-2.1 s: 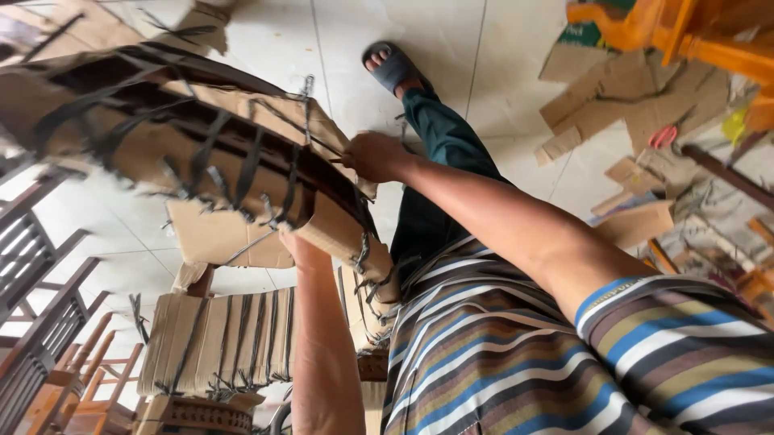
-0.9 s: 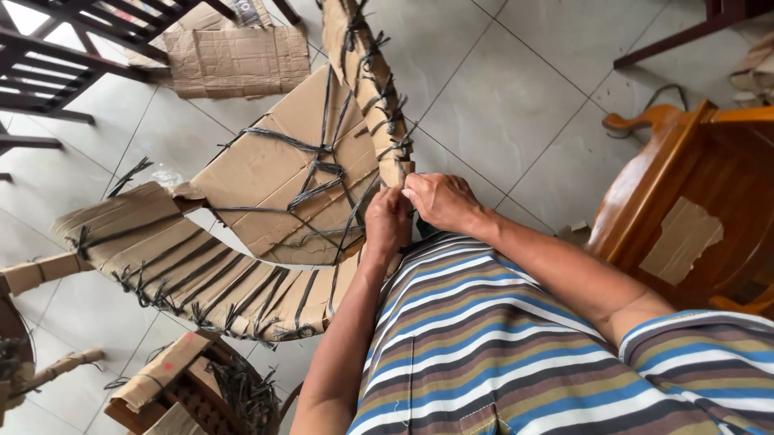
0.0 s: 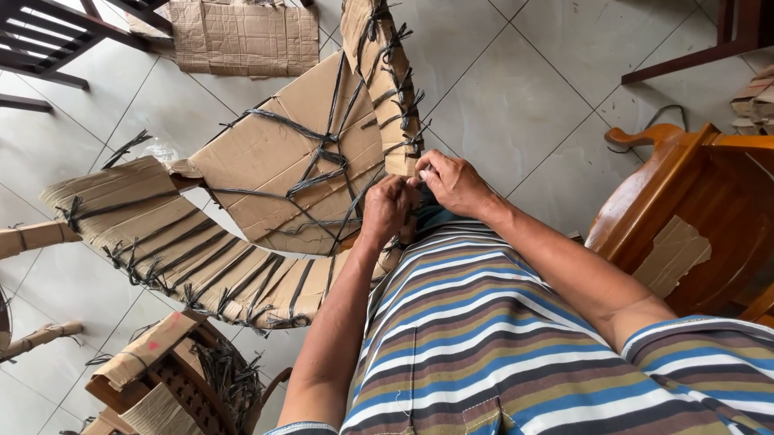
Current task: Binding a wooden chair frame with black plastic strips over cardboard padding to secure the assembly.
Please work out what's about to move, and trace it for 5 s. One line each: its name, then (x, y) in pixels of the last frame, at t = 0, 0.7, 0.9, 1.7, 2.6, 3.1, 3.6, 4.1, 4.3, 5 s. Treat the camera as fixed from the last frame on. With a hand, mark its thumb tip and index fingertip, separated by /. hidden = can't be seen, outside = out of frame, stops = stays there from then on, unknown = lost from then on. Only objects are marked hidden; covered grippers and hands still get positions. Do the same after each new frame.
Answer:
black plastic strip: (412, 180) (404, 173) (404, 178) (408, 185) (426, 180) (417, 179) (412, 174) (407, 169) (405, 165) (402, 172)
left hand: (416, 181)/(410, 196) (402, 158)/(402, 178) (399, 157)/(402, 167) (423, 200)/(410, 201) (410, 178)/(410, 193) (424, 188)/(422, 180) (421, 182)/(420, 183) (406, 174)/(400, 168) (410, 185)/(393, 159) (410, 187)/(396, 172)
right hand: (424, 174)/(417, 169) (413, 181)/(410, 178) (413, 180)/(420, 188) (414, 186)/(411, 190) (449, 180)/(452, 186) (419, 179)/(422, 185) (421, 173)/(410, 177) (412, 182)/(413, 180) (412, 176)/(415, 177) (413, 180)/(406, 173)

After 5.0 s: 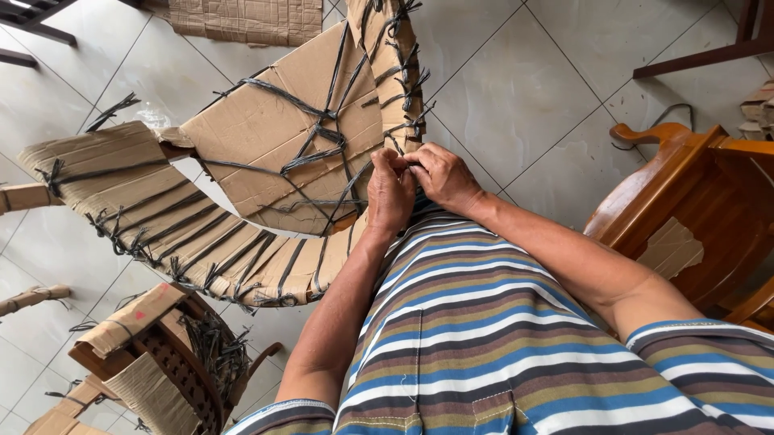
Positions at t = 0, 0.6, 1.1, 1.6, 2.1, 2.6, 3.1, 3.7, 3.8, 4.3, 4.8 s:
black plastic strip: (400, 158) (410, 166) (402, 165) (413, 169) (382, 162) (382, 162) (382, 162) hidden hidden hidden hidden
black plastic strip: (370, 103) (370, 103) (370, 103) (370, 103) (370, 103) (370, 103) (370, 103) (371, 100) (376, 101) (350, 103) (252, 157)
left hand: (408, 173)/(394, 157) (406, 172)/(402, 168) (413, 174)/(408, 172) (399, 180)/(396, 182) (357, 221)/(358, 221) (321, 255)/(326, 258) (322, 251)/(323, 255) (308, 251)/(310, 249) (307, 252)/(307, 249) (311, 252)/(310, 248) (314, 257)/(312, 252)
right hand: (411, 166)/(404, 160) (414, 165)/(415, 170) (415, 167)/(413, 170) (424, 160)/(428, 164) (487, 175)/(484, 174) (495, 206)/(497, 204) (403, 41)/(405, 45) (372, 97)/(379, 89) (382, 98)/(385, 91) (360, 98)/(362, 100) (251, 167)/(254, 169)

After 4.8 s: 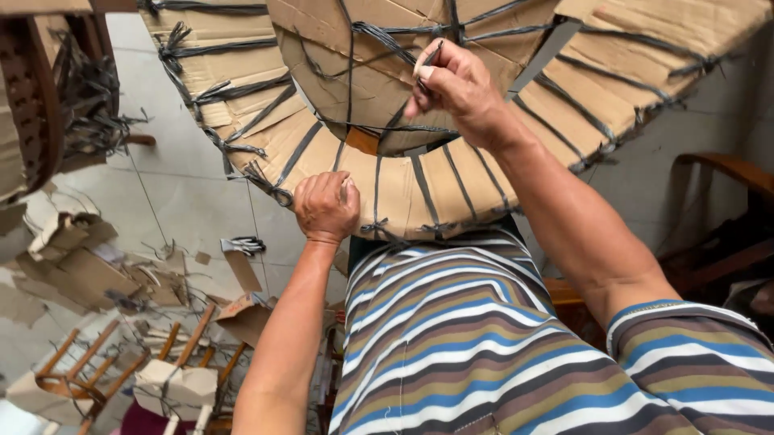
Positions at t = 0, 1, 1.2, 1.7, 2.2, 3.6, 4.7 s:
black plastic strip: (428, 63) (308, 218) (312, 213) (344, 206) (334, 217) (386, 261) (353, 141)
left hand: (347, 184)/(348, 177) (306, 212)/(317, 218) (314, 204)/(322, 207) (320, 162)/(303, 180) (246, 94)/(234, 132) (367, 200)/(351, 203) (360, 155)/(354, 157)
right hand: (417, 74)/(418, 79) (304, 224)/(304, 217) (315, 224)/(315, 208) (375, 230)/(371, 227) (394, 280)/(383, 286) (382, 290)/(373, 288) (380, 167)/(374, 164)

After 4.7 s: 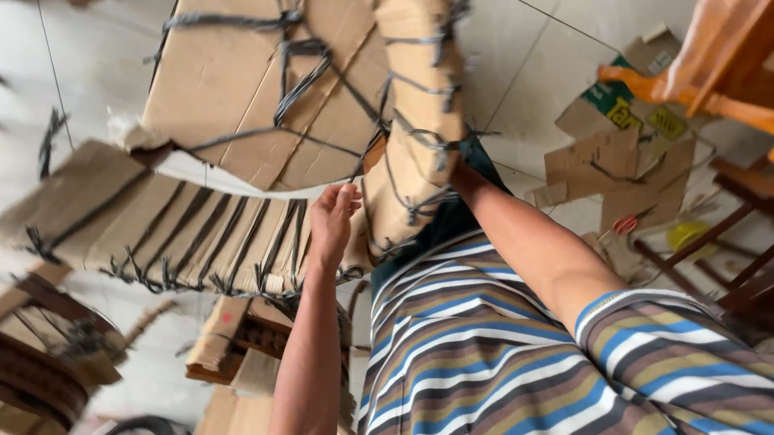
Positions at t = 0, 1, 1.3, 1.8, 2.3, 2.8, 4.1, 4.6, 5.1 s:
black plastic strip: (359, 169) (396, 139) (361, 116) (379, 154) (465, 203) (436, 209) (416, 197) (429, 178) (428, 183)
left hand: (349, 183)/(355, 186) (376, 121)/(388, 122) (362, 127)/(374, 130) (353, 178)/(367, 176) (372, 192)/(382, 190) (422, 177)/(425, 175) (431, 214)/(433, 208) (424, 179)/(431, 170) (433, 172)/(439, 167)
right hand: (415, 140)/(411, 144) (438, 182)/(443, 186) (448, 158)/(454, 160) (476, 171)/(473, 177) (498, 210)/(492, 213) (465, 219)/(482, 223) (426, 183)/(430, 188) (431, 192)/(443, 201) (434, 204)/(453, 213)

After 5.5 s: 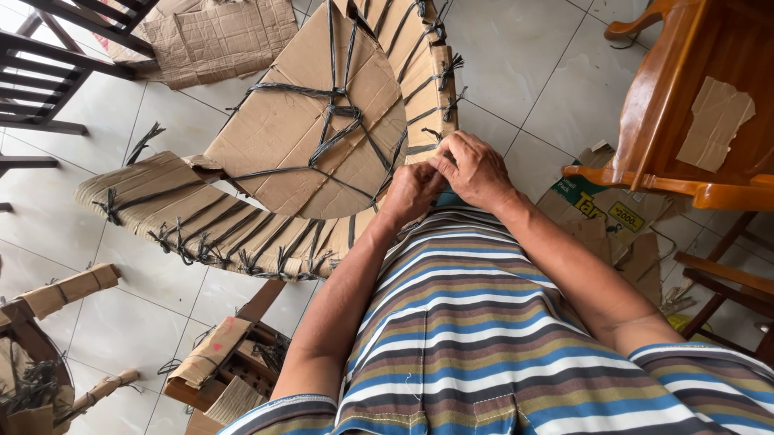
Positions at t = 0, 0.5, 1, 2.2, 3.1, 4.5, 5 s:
left hand: (448, 176)/(444, 183) (436, 158)/(433, 170) (427, 150)/(428, 163) (420, 156)/(419, 153) (410, 174)/(410, 178) (432, 160)/(432, 164) (430, 172)/(416, 154)
right hand: (432, 158)/(444, 160) (448, 158)/(449, 155) (435, 169)/(438, 170) (431, 171)/(427, 173) (485, 176)/(484, 184) (443, 163)/(435, 161) (431, 165)/(431, 163)

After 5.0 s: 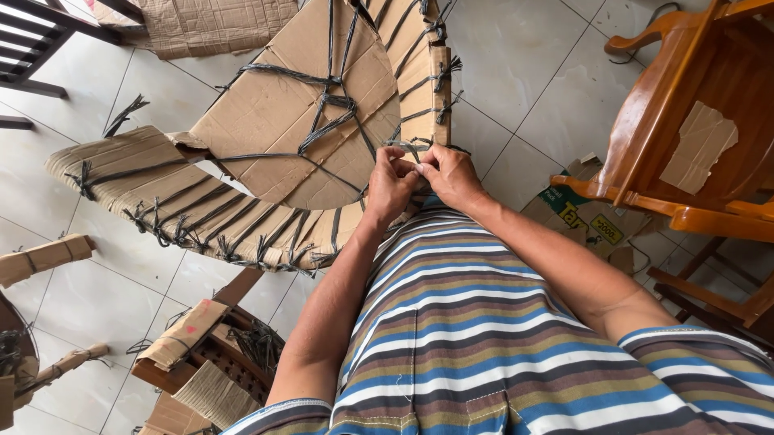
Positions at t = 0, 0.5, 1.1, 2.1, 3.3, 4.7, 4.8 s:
thin black plastic strip: hidden hidden hidden hidden hidden (352, 176) (336, 164)
left hand: (416, 174)/(404, 154) (415, 176)/(403, 157) (414, 175)/(403, 157) (413, 178)/(410, 170) (357, 205)/(350, 194) (310, 221)/(304, 219) (309, 220)/(304, 218)
right hand: (418, 167)/(419, 165) (418, 167)/(416, 167) (419, 168)/(415, 165) (419, 168)/(419, 174) (467, 137)/(466, 137) (371, 154)/(383, 156) (350, 146)/(360, 151)

